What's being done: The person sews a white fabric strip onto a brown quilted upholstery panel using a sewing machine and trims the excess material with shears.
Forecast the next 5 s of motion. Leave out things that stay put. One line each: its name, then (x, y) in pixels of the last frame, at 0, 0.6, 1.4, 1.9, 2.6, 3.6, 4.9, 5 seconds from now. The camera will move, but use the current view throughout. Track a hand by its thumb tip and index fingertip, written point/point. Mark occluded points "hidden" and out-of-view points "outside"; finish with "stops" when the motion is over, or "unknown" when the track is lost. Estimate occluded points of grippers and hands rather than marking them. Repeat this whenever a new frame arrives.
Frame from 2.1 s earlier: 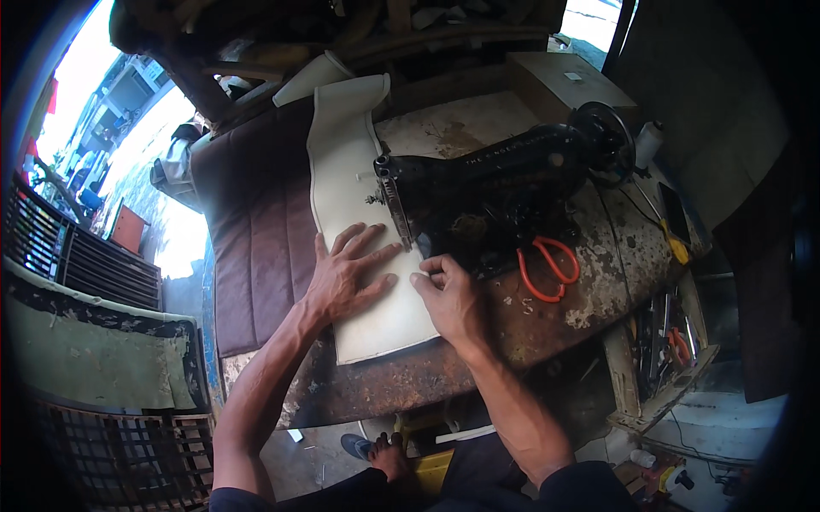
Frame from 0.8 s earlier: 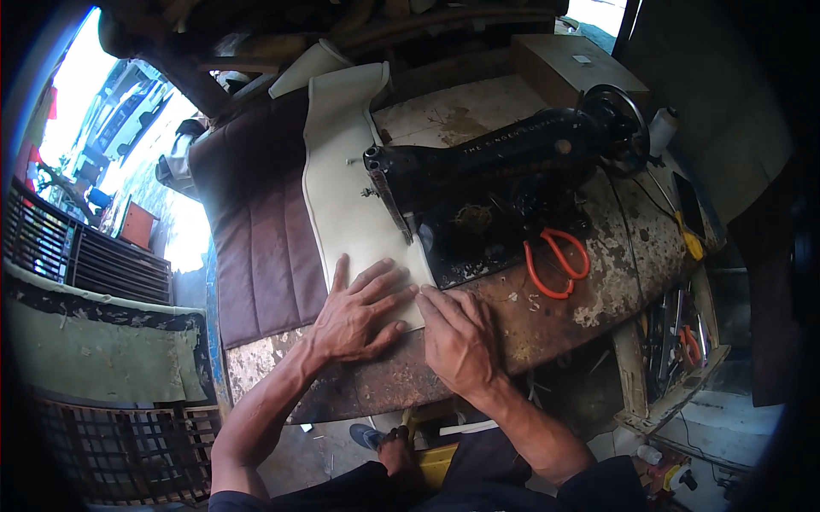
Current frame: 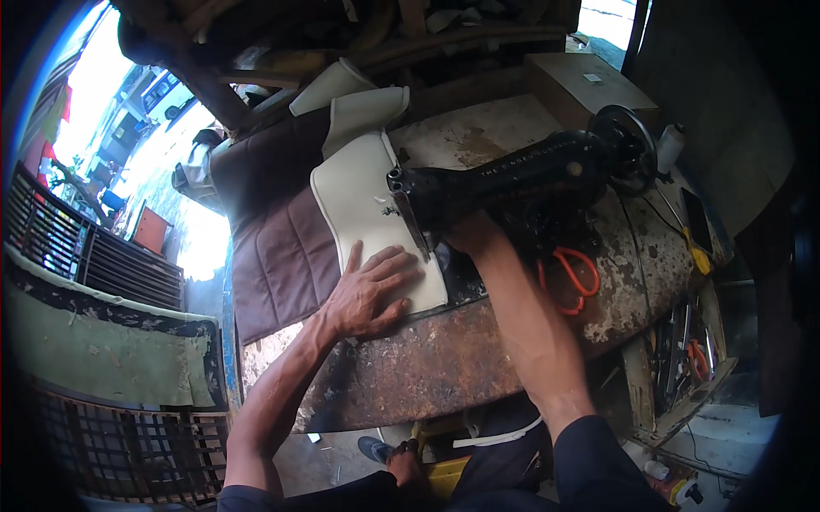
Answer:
brown quilted upholstery panel: (275, 230) (273, 242) (263, 237) (255, 276) (222, 327) (233, 353) (224, 325) (270, 337)
white fabric strip: (359, 198) (360, 210) (360, 211) (351, 237) (285, 336) (313, 341) (238, 182) (279, 173)
orange-handled shears: (570, 271) (570, 271) (570, 271) (570, 271) (570, 271) (442, 399) (504, 335) (507, 331)
left hand: (401, 308)/(416, 277) (400, 321)/(422, 288) (362, 276)/(368, 241) (340, 320)/(320, 286) (300, 426)/(272, 393) (303, 424)/(284, 391) (318, 303)/(305, 281) (403, 388)/(380, 350)
right hand: (425, 216)/(415, 194) (428, 205)/(417, 189) (433, 210)/(435, 181) (623, 93)/(637, 103) (573, 230)/(566, 210) (437, 400)/(436, 372) (504, 338)/(518, 312) (509, 330)/(522, 307)

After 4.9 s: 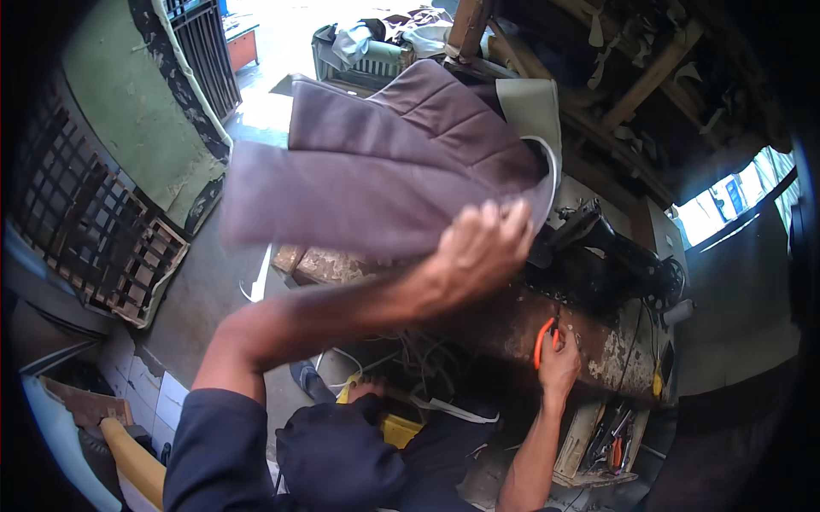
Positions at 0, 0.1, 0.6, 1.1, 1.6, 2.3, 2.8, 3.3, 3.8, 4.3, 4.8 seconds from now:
brown quilted upholstery panel: (391, 166) (398, 208) (388, 214) (386, 227) (399, 242) (394, 236) (390, 240) (392, 237) (397, 240) (400, 245) (394, 248)
white fabric strip: (532, 115) (537, 132) (527, 118) (509, 117) (514, 115) (514, 113) (512, 113) (513, 112) (515, 112) (514, 118) (515, 120)
orange-handled shears: (552, 330) (557, 328) (466, 247) (421, 369) (375, 445) (393, 433) (389, 440) (385, 435) (387, 436) (369, 422) (360, 411)
left hand: (498, 218)/(501, 199) (473, 320)/(481, 282) (392, 344)/(389, 312) (337, 394)/(341, 393) (339, 403)/(348, 395) (324, 382)/(336, 369) (332, 385)/(339, 360) (334, 388)/(343, 366) (335, 387)/(343, 365) (336, 394)/(344, 373) (334, 399)/(345, 385)
right hand: (545, 334)/(558, 326) (553, 331)/(563, 324) (472, 253)/(484, 226) (416, 382)/(440, 352) (367, 458)/(386, 446) (389, 453)/(410, 431) (382, 456)/(401, 439) (376, 447)/(396, 436) (376, 449)/(394, 442) (357, 432)/(378, 427) (346, 417)/(369, 416)

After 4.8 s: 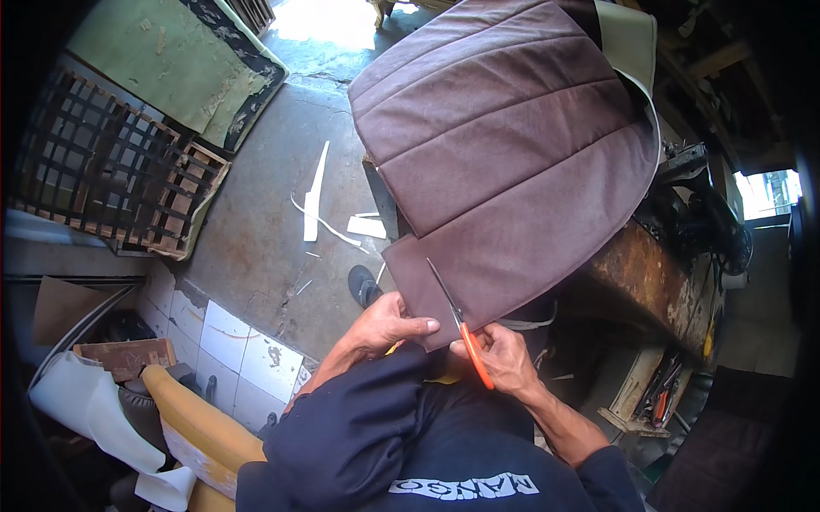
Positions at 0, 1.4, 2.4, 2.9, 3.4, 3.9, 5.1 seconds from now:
brown quilted upholstery panel: (506, 154) (517, 136) (221, 129) (304, 23) (505, 134) (489, 150) (497, 171)
white fabric strip: (630, 49) (642, 55) hidden (442, 136) (539, 254) (556, 270) hidden
orange-handled shears: (468, 338) (648, 306) (680, 256) stops
left hand: (436, 324)/(443, 306) (385, 235)/(382, 192) unknown
right hand: (451, 345)/(467, 342) (645, 312)/(653, 298) unknown

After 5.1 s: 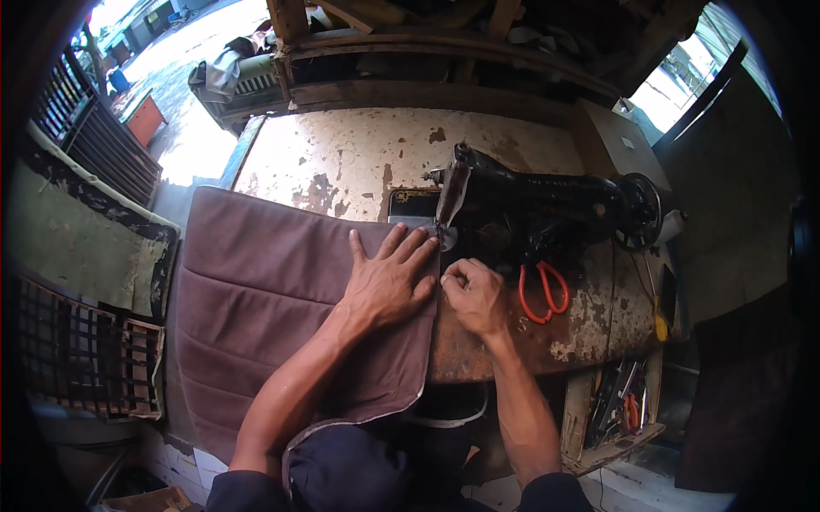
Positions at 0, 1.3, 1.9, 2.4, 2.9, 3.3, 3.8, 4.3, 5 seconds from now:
left hand: (427, 280)/(428, 239) (433, 291)/(435, 251) (435, 289)/(437, 248) (440, 288)/(443, 246) (432, 291)/(433, 249) (434, 279)/(433, 239) (419, 254)/(423, 227) (418, 259)/(423, 242) (424, 281)/(428, 261)
right hand: (447, 276)/(449, 276) (642, 176)/(644, 187) (668, 229)/(660, 222) (460, 191)/(458, 169) (450, 202)/(449, 174) (472, 215)/(467, 219) (442, 306)/(441, 311) (443, 296)/(438, 297) (441, 289)/(442, 286)

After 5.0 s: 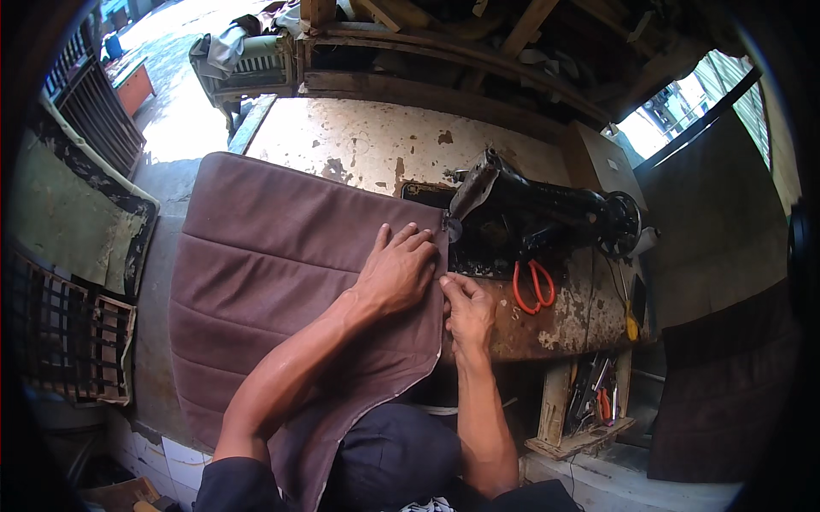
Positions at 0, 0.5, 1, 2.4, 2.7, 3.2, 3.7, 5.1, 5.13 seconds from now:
brown quilted upholstery panel: (295, 279) (299, 278) (291, 279) (301, 284) (305, 286) (310, 285) (315, 277) (329, 269) (328, 271)
left hand: (428, 269)/(431, 251) (430, 277)/(436, 257) (423, 284)/(435, 263) (428, 255)/(434, 243) (429, 244)/(433, 232) (430, 246)/(433, 236) (420, 255)/(436, 242) stops
right hand: (442, 277)/(442, 275) (439, 278)/(442, 279) (441, 279)/(442, 282) (442, 248)/(440, 252) (441, 238)/(440, 242) (441, 258)/(441, 262) (438, 262)/(439, 260) (438, 315)/(432, 300) (438, 314)/(432, 299)

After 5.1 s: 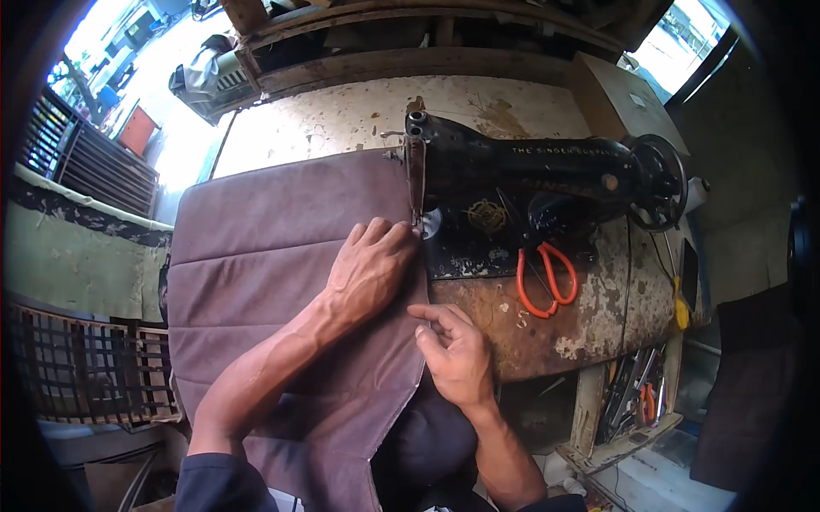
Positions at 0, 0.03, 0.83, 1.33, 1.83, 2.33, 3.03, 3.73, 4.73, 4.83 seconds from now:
brown quilted upholstery panel: (288, 294) (288, 296) (300, 325) (298, 323) (298, 328) (297, 299) (297, 287) (268, 316) (269, 293) (259, 292)
orange-handled shears: (542, 266) (542, 266) (542, 266) (542, 266) (542, 266) (542, 266) (542, 266) (507, 286) (333, 276) (315, 266)
left hand: (399, 265)/(412, 238) (399, 263)/(413, 237) (388, 253)/(413, 230) (397, 256)/(424, 230) (394, 260)/(423, 237) (397, 269)/(424, 247) (394, 234)/(413, 207) (332, 211)/(334, 185) (293, 126)/(296, 133) (288, 130)/(292, 135)
right hand: (420, 330)/(413, 311) (420, 329)/(414, 310) (418, 317)/(414, 296) (459, 160)/(443, 159) (438, 160)/(431, 146) (450, 160)/(443, 146) (469, 151)/(447, 137) (534, 313)/(544, 264) (361, 267)/(386, 245) (339, 254)/(377, 218)

